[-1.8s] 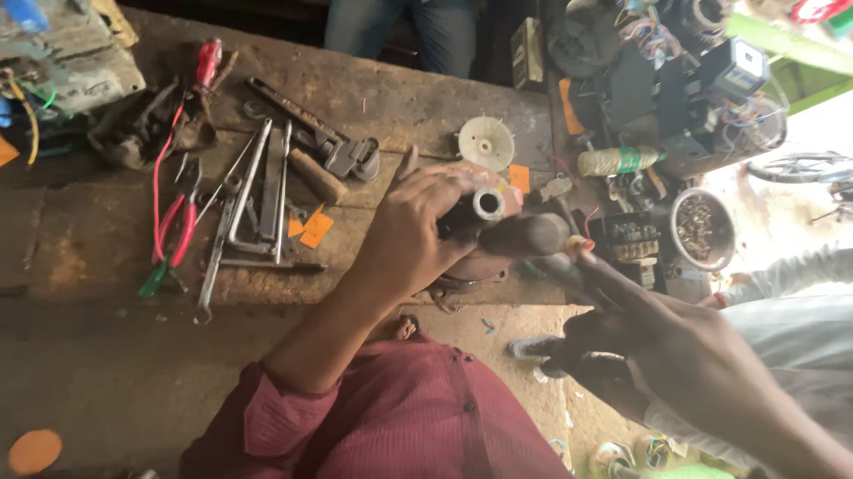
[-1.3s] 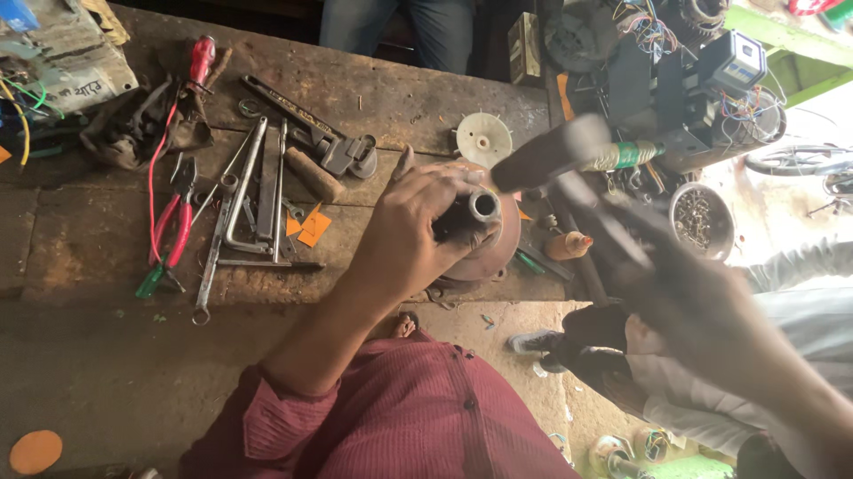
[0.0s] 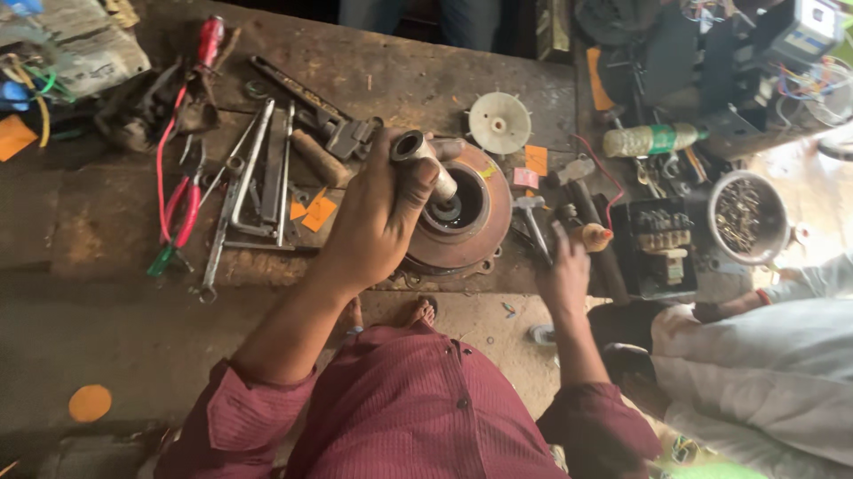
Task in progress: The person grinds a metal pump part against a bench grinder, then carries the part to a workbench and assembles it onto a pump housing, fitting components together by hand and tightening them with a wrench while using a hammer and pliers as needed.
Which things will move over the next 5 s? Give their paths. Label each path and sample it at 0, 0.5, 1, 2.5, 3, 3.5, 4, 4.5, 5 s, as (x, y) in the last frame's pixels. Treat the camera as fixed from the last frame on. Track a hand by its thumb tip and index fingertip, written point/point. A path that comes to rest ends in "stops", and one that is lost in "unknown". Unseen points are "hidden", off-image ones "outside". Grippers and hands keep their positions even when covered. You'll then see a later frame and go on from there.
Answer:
short silver metal sleeve: (424, 162) (359, 212) (454, 247) (418, 258) (380, 176) (397, 205) stops
pump rotor assembly with rusty impeller: (453, 217) (450, 213) (485, 275) (403, 267) (388, 257) (382, 256) (375, 263) (373, 259) (380, 254)
left hand: (432, 169)/(429, 142) (347, 176)/(382, 180) (464, 245)/(463, 228) (429, 273)/(403, 240) (390, 183)/(365, 172) (371, 225)/(359, 218) (367, 239)/(369, 232) (370, 237)/(373, 230) (375, 234)/(373, 225)
right hand: (538, 249)/(556, 216) (443, 289)/(528, 146) (493, 337)/(573, 246) (489, 299)/(481, 293) (539, 262)/(543, 242) (535, 226)/(539, 202) (582, 173)/(581, 161) (581, 146)/(584, 141) (572, 265)/(576, 242)

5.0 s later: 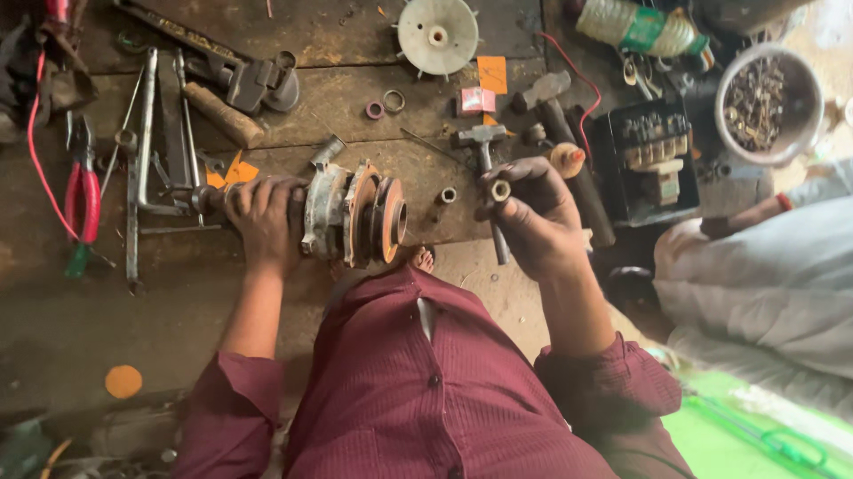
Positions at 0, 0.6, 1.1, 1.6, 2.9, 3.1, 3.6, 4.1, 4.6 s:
pump rotor assembly with rusty impeller: (324, 213) (325, 215) (324, 215) (325, 214) (320, 210) (314, 211) (306, 208) (289, 207) (313, 210)
small brass nut: (500, 190) (469, 259) (411, 226) hidden hidden hidden hidden hidden hidden
steel wrench socket: (446, 196) (446, 196) (446, 196) (446, 196) (446, 196) (446, 196) (446, 196) (439, 212) (414, 224)
left hand: (299, 194)/(299, 183) (296, 220)/(298, 187) (303, 215)/(300, 186) (304, 212)/(298, 182) (305, 179)/(301, 179) (304, 201)/(296, 177) (221, 188)/(212, 179) (293, 240)/(277, 188) (293, 224)/(305, 187)
right hand: (508, 205)/(513, 174) (481, 272)/(475, 244) (409, 232)/(410, 216) (406, 234)/(406, 220) (410, 218)/(416, 216) (413, 217)/(418, 213) (420, 223)/(418, 219) (432, 215)/(439, 197) (407, 236)/(408, 216)

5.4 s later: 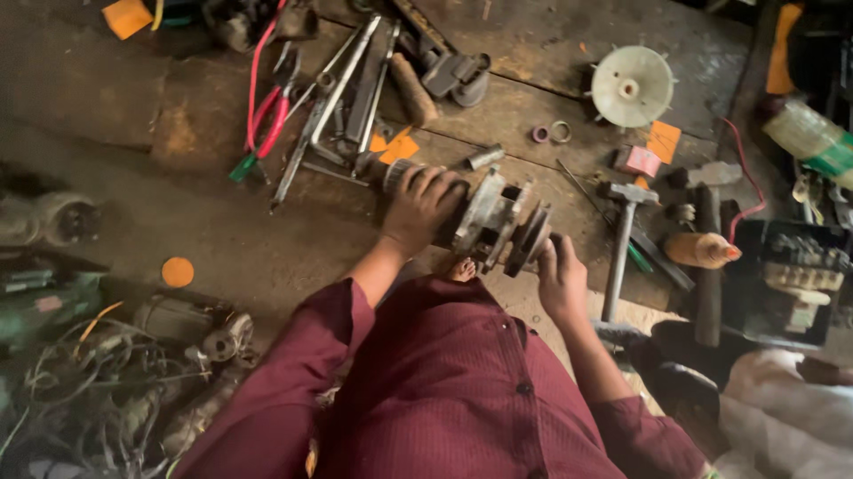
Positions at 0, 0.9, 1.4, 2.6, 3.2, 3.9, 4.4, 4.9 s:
pump rotor assembly with rusty impeller: (477, 213) (484, 212) (484, 212) (455, 208) (452, 206) (461, 205) (469, 218) (471, 220)
steel wrench socket: (550, 245) (616, 293) (559, 332) (522, 241) (522, 239) (531, 241) (544, 252) (549, 258)
L-shaped chrome wrench handle: (340, 87) (338, 63) (518, 302) (554, 296) (556, 292) (557, 295) (562, 304) (563, 309)
left hand: (444, 205)/(464, 182) (316, 103)/(301, 92) (488, 298)/(512, 265) (418, 218)/(447, 179) (438, 216)/(451, 182) (427, 225)/(452, 176) (439, 230)/(460, 184) (444, 209)/(458, 185)
right hand: (547, 244)/(541, 244) (603, 280)/(617, 266) (539, 322)/(588, 289) (522, 342)/(557, 316) (523, 333)/(557, 307) (524, 328)/(560, 311) (523, 336)/(561, 322) (523, 343)/(562, 331)

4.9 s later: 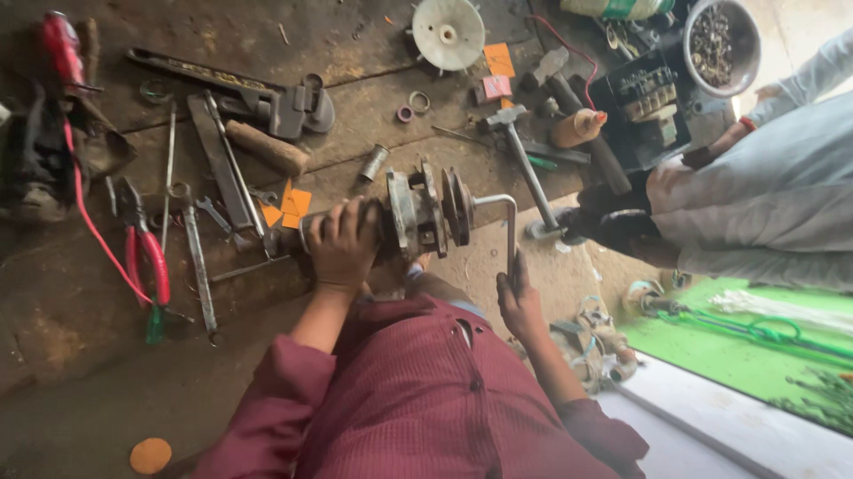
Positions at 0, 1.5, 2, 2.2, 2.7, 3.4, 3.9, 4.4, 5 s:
left hand: (370, 223)/(368, 196) (374, 246)/(368, 190) (379, 235)/(368, 195) (368, 240)/(366, 197) (370, 241)/(366, 199) (373, 231)/(373, 202) (385, 239)/(373, 199) (375, 232)/(374, 200) (382, 246)/(370, 202)

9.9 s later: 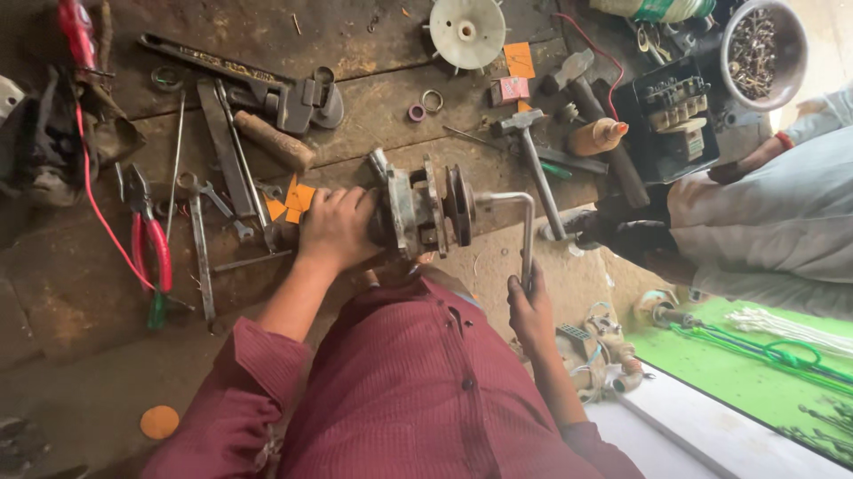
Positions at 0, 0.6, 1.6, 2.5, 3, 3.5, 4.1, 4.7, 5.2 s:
pump rotor assembly with rusty impeller: (401, 214) (394, 209) (368, 216) (388, 189) (405, 191) (395, 194) (397, 217) (392, 221) (399, 217)
steel wrench socket: (481, 198) (450, 121) (430, 108) stops
L-shaped chrome wrench handle: (528, 234) (503, 145) (491, 144) stops
thick wooden handle: (273, 141) (273, 141) (273, 141) (273, 141) (273, 152) (108, 214) outside stops
black pipe wrench: (260, 84) (260, 84) (260, 84) (260, 84) (260, 84) (260, 84) (256, 78) (257, 76) (209, 92)
red-handled pliers: (147, 228) (147, 228) (139, 232) (130, 239) (118, 234) stops
flat steel file: (225, 148) (225, 148) (169, 120) (140, 124) (143, 142) stops
chrome extension bar: (245, 162) (245, 162) (194, 159) (149, 142) (146, 155) stops
left hand: (382, 244)/(372, 197) (294, 192)/(280, 181) (239, 175)/(221, 149) (230, 194)/(213, 175) (281, 175)/(275, 133) (101, 207)/(118, 189) (226, 31)/(160, 51) (218, 20)/(154, 19) (206, 26)/(220, 67)
right hand: (514, 281)/(529, 258) (503, 193)/(510, 168) (344, 248)/(325, 192) (346, 220)/(322, 178) (353, 215)/(319, 178) (351, 225)/(318, 181) (342, 236)/(315, 211) (335, 240)/(306, 214) (346, 238)/(318, 211)

